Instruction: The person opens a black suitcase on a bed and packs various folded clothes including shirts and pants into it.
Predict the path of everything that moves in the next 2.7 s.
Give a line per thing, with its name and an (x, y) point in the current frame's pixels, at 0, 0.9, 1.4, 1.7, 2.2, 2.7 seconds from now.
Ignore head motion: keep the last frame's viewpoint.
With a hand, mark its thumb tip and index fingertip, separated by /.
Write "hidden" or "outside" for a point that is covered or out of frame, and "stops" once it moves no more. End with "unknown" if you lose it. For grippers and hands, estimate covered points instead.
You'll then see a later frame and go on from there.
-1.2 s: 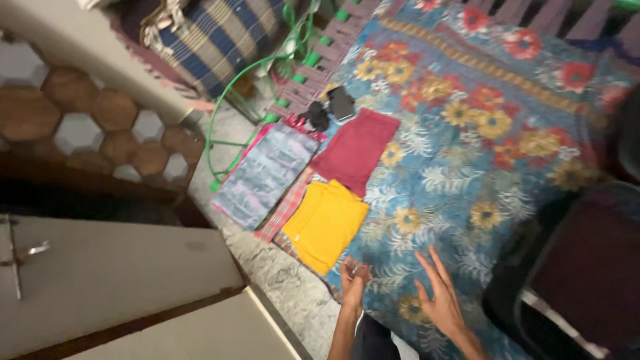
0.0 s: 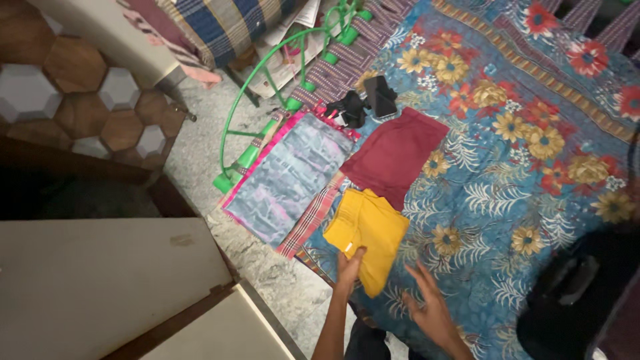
folded yellow garment: (368, 235) outside outside outside outside outside
left hand: (364, 248)/(359, 243) outside/(549, 351) outside/(587, 351) (559, 351)/(536, 331) (546, 334)/(544, 326) (428, 261)/(427, 254)
right hand: (403, 294)/(406, 267) outside/(579, 343) outside (630, 332)/outside (591, 332)/(613, 312) (488, 262)/(502, 240)

